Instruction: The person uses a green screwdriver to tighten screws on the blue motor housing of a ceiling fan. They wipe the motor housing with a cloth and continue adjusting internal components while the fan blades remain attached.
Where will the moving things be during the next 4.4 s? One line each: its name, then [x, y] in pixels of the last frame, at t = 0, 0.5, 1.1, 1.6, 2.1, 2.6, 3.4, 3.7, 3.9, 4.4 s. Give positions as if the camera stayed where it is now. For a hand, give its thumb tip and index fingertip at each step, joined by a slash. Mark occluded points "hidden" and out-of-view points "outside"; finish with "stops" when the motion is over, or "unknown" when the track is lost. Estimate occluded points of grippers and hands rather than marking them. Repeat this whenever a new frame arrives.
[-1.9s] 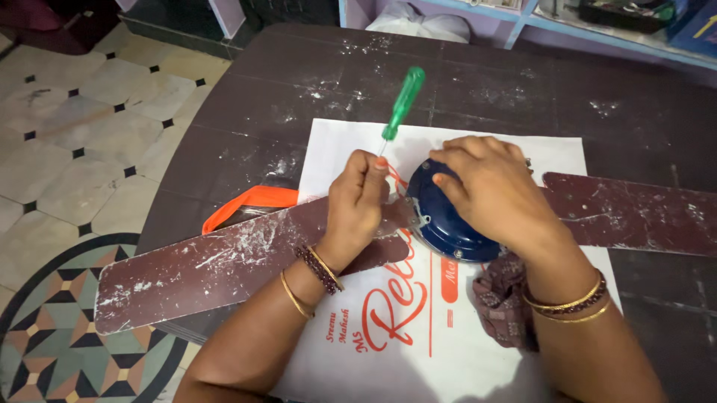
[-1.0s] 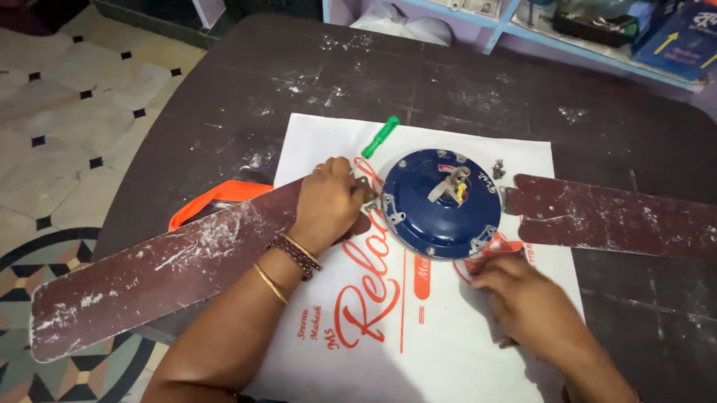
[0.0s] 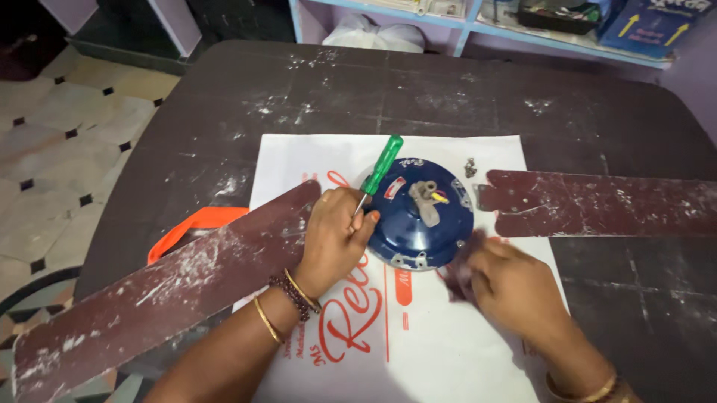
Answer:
green-handled screwdriver: [369, 190] [395, 200] [372, 189] [341, 170] [378, 191] [384, 202] [374, 194] [377, 196] stops
maroon checked cloth: [465, 272] [449, 177] [456, 212] [386, 202] [424, 244] [401, 250] [438, 299] [471, 209] [456, 266] [458, 255]
left hand: [374, 216]/[362, 209] [393, 230]/[368, 231] [382, 221]/[371, 214] [348, 198]/[342, 213] [377, 212]/[369, 235] [382, 222]/[372, 225] [372, 212]/[369, 214] [375, 211]/[368, 222] stops
right hand: [478, 274]/[465, 249] [463, 188]/[445, 166] [416, 253]/[442, 204] [383, 258]/[374, 219] [429, 297]/[395, 267] [405, 293]/[388, 267] [451, 317]/[441, 298] [461, 250]/[470, 205] [437, 311]/[433, 278] [458, 261]/[465, 245]

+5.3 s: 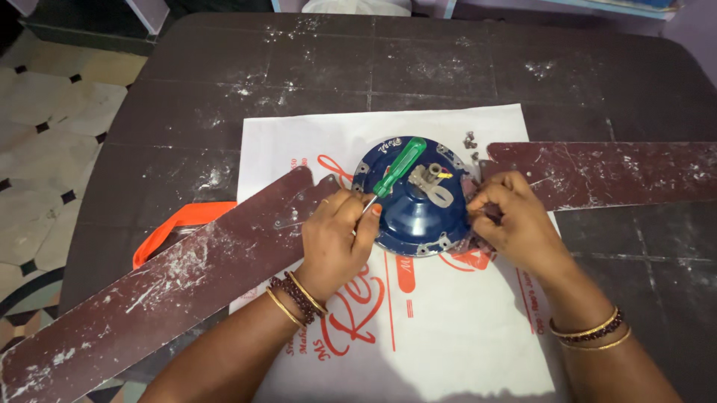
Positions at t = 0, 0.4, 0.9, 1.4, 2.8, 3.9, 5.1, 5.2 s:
green-handled screwdriver: [379, 191] [374, 189] [366, 185] [335, 156] [336, 166] [324, 166] [365, 180] [366, 181]
maroon checked cloth: [482, 213] [473, 191] [459, 237] [435, 245] [477, 253] [367, 181] [478, 173] [488, 190]
left hand: [375, 207]/[372, 203] [372, 203]/[355, 223] [366, 200]/[354, 218] [335, 183]/[349, 191] [344, 185]/[351, 211] [336, 188]/[346, 178] [366, 200]/[362, 193] [366, 203]/[363, 189]
right hand: [475, 218]/[476, 211] [462, 218]/[470, 186] [474, 231]/[471, 207] [371, 291]/[381, 237] [488, 271]/[462, 256] [370, 226]/[362, 205] [482, 204]/[472, 182] [479, 231]/[475, 202]

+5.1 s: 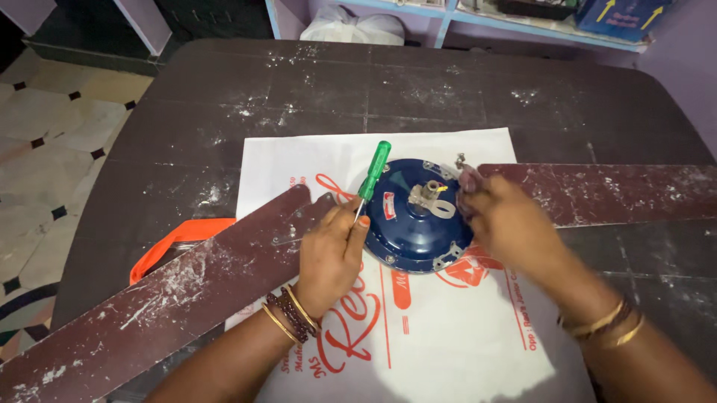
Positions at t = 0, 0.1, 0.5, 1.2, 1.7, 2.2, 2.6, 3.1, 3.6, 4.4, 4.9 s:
green-handled screwdriver: [364, 197] [365, 198] [369, 202] [390, 216] [408, 227] [413, 230] [411, 230] [398, 223] [393, 218] [399, 224] [394, 220]
maroon checked cloth: [472, 190] [481, 207] [481, 281] [465, 279] [509, 253] [486, 262] [466, 259] [467, 259] [438, 339] [452, 188] [495, 333]
left hand: [365, 217]/[362, 210] [365, 220]/[362, 206] [367, 224]/[357, 229] [404, 261]/[385, 228] [397, 249]/[385, 246] [397, 247]/[388, 246] [399, 249]/[386, 249] [391, 245]/[383, 242] [391, 245]/[382, 236] [402, 248]/[378, 249] [398, 248]/[378, 246]
right hand: [476, 221]/[466, 200] [474, 247]/[469, 219] [489, 313]/[487, 283] [481, 302]/[461, 270] [447, 235]/[444, 202] [487, 220]/[484, 205] [472, 221]/[465, 196] [493, 233]/[498, 231] [469, 361]/[460, 364] [461, 190]/[438, 163] [508, 310]/[491, 305]

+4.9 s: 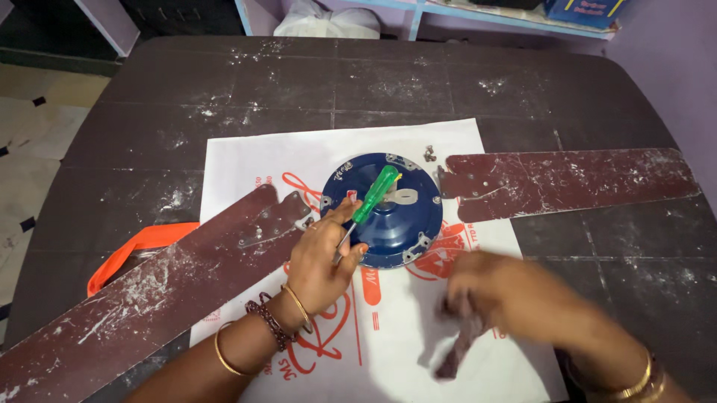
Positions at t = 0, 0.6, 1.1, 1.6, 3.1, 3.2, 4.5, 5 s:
green-handled screwdriver: [358, 218] [360, 222] [359, 222] [362, 222] [281, 183] [280, 186] [317, 210] [386, 247]
maroon checked cloth: [462, 325] [415, 235] [388, 272] [444, 215] [329, 189] [342, 228] [435, 328] [435, 328]
left hand: [364, 246]/[343, 245] [361, 248]/[342, 252] [356, 242]/[349, 234] [363, 248]/[346, 246] [298, 207]/[306, 210] [297, 205]/[307, 205] [335, 229]/[343, 219] [369, 263]/[367, 259]
right hand: [474, 301]/[457, 297] [404, 231]/[409, 190] [396, 299]/[376, 254] [459, 223]/[448, 205] [322, 203]/[323, 169] [333, 252]/[325, 214] [437, 260]/[407, 214] [441, 238]/[464, 193]

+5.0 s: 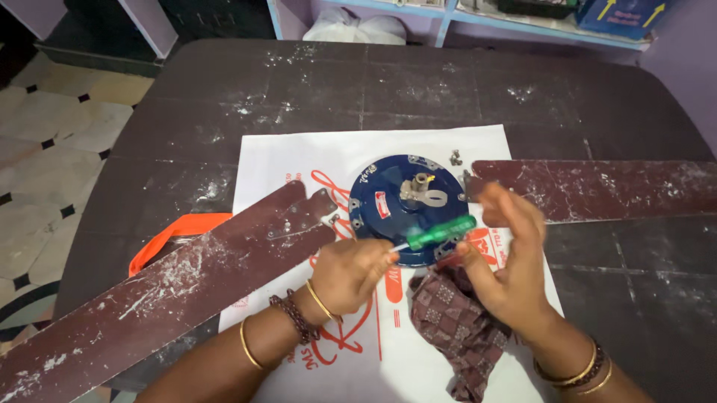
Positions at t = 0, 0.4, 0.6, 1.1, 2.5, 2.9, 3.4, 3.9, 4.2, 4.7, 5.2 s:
green-handled screwdriver: [410, 243] [430, 264] [432, 268] [511, 223] [482, 247] [479, 241] [471, 243] [463, 248] [462, 252] [468, 252] [469, 249]
left hand: [394, 258]/[391, 254] [403, 276]/[395, 266] [405, 277]/[399, 254] [397, 213]/[417, 156] [423, 211]/[407, 167] [424, 208]/[407, 164] [422, 208]/[405, 166] [418, 208]/[402, 167] stops
right hand: [467, 236]/[494, 191] [439, 278]/[441, 252] [439, 286]/[438, 254] [506, 234]/[511, 211] [479, 255]/[482, 234] [477, 251]/[483, 243] [468, 251]/[475, 240] [457, 260]/[466, 247] [457, 260]/[465, 246] [460, 256]/[462, 247] [465, 253]/[461, 251]

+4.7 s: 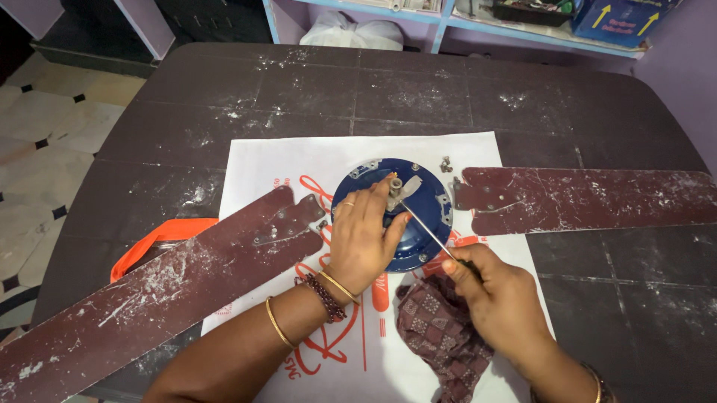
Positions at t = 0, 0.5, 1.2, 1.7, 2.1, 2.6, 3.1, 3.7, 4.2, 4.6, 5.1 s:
left hand: [405, 216]/[388, 176] [406, 219]/[389, 179] [405, 216]/[389, 176] [407, 217]/[392, 177] [402, 216]/[394, 175] [399, 209]/[394, 176] [399, 206]/[390, 176] [399, 209]/[394, 174] [404, 211]/[396, 166] [405, 209]/[405, 170] [405, 209]/[403, 170]
right hand: [447, 265]/[451, 256] [453, 262]/[450, 260] [449, 255]/[427, 261] [438, 272]/[443, 246] [453, 255]/[441, 262] [448, 258]/[432, 274] [442, 267]/[445, 257] [459, 264]/[460, 250] [469, 262]/[445, 263] [466, 248]/[447, 258] [464, 246]/[443, 264]

